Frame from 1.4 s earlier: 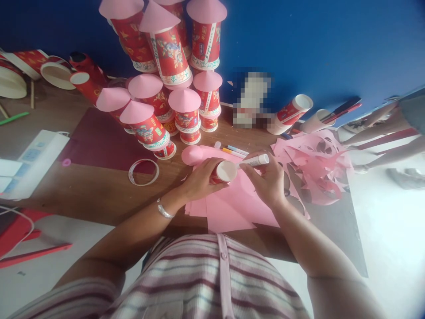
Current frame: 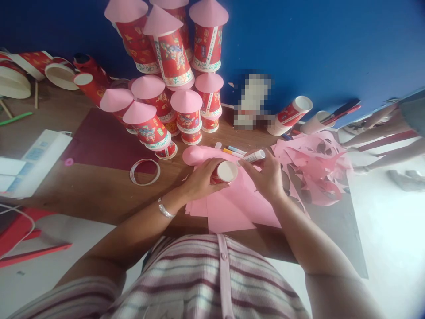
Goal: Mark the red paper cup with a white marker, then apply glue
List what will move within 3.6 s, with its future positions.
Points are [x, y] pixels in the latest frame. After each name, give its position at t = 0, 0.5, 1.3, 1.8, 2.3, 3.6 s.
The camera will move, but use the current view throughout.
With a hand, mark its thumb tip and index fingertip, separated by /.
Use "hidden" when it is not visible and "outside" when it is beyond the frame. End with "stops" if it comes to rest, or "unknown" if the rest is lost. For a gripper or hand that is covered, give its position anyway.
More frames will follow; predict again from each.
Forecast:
small red paper cup: [225, 173] [227, 175] [233, 191] [233, 191] [233, 191] hidden
white marker-style glue pen: [254, 157] [260, 158] [249, 177] [250, 180] [248, 178] [240, 182]
left hand: [229, 185]/[227, 166] [232, 185]/[225, 155] [244, 187]/[241, 178] [247, 190]/[243, 182] [250, 189]/[242, 181] [246, 187]/[249, 173]
right hand: [237, 159]/[247, 158] [262, 157]/[253, 156] [266, 183]/[260, 170] [267, 184]/[260, 173] [265, 184]/[254, 174] [254, 187]/[246, 196]

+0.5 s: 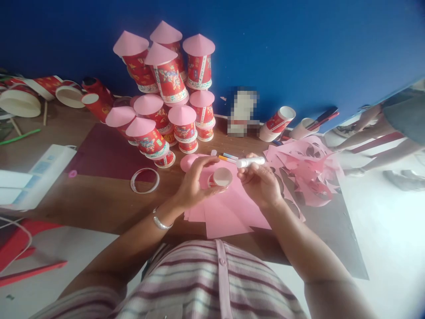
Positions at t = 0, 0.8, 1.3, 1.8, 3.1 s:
small red paper cup: [221, 179] [224, 192] [224, 192] [224, 192] hidden
white marker-style glue pen: [250, 162] [239, 179] [239, 182] [238, 180] [231, 184]
left hand: [227, 189]/[219, 161] [234, 188]/[231, 180] [236, 190]/[233, 183] [239, 189]/[231, 182] [236, 188]/[237, 175]
right hand: [251, 162]/[245, 161] [253, 183]/[249, 173] [255, 184]/[249, 175] [253, 185]/[245, 177] [244, 188]/[238, 197]

